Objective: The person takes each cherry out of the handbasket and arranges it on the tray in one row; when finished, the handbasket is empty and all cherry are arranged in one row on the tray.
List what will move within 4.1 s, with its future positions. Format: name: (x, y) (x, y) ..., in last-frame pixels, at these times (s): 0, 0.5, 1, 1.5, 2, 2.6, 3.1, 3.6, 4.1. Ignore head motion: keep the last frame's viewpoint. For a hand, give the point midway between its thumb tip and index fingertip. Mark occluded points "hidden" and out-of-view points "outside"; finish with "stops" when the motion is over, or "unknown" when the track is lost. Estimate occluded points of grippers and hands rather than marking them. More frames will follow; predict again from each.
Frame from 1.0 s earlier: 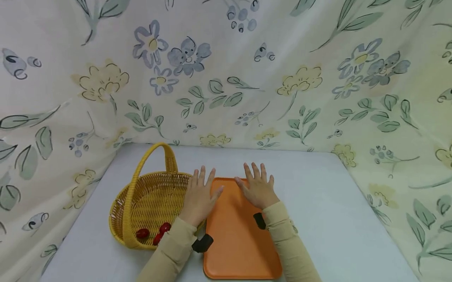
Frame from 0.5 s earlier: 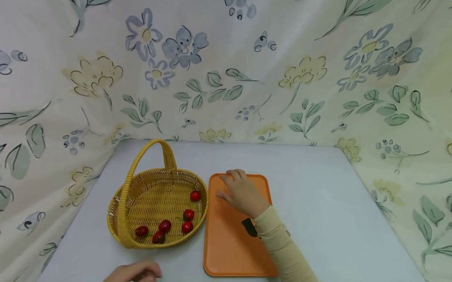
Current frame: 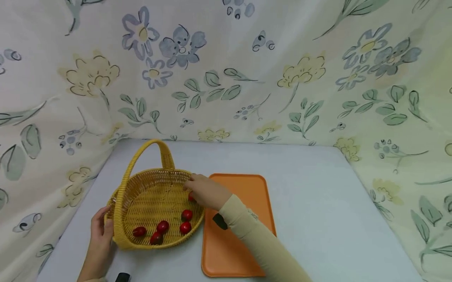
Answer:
red cherry: (191, 198) (188, 197) (185, 197) (183, 196) (220, 180) (214, 188) (213, 188) (213, 189) hidden
right hand: (186, 195) (183, 198) (187, 198) (180, 198) (218, 184) (212, 191) (211, 190) (211, 188) (187, 194)

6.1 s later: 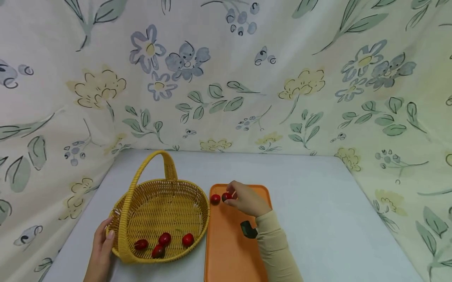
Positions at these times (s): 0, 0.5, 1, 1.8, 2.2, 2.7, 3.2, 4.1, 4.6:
red cherry: (188, 240) (188, 240) (188, 240) (188, 240) (191, 230) (195, 217) (200, 204) (235, 200) (235, 200)
right hand: (224, 199) (224, 200) (223, 200) (180, 224) (179, 245) (179, 247) (194, 208) (233, 201) (232, 202)

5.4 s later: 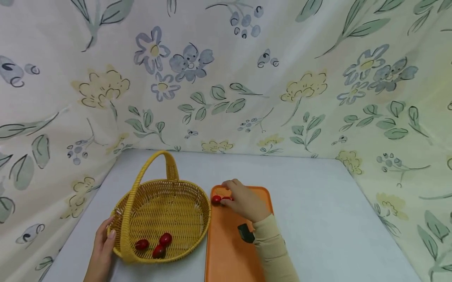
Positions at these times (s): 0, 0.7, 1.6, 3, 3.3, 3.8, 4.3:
red cherry: (165, 239) (165, 239) (175, 213) (246, 201) stops
right hand: (218, 198) (156, 240) (172, 220) (244, 203) (244, 203) (245, 203) (209, 203)

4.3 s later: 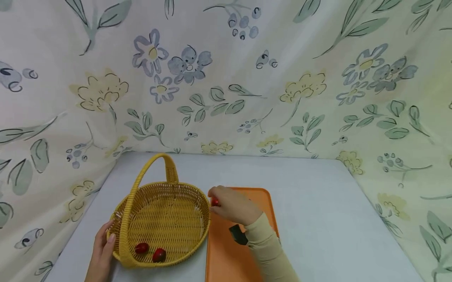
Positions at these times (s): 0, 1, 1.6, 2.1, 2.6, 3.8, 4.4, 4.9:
dark red cherry: (159, 255) hidden (160, 238) (218, 206) (255, 202) stops
right hand: (209, 206) (153, 259) (162, 244) (213, 213) (252, 205) (255, 205) (208, 204) (147, 244)

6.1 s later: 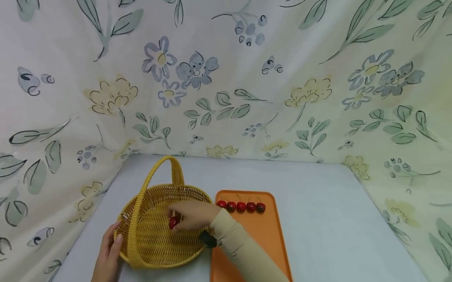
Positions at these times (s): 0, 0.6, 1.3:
red cherry: (174, 223) (259, 201) hidden
right hand: (169, 228) (254, 200) unknown

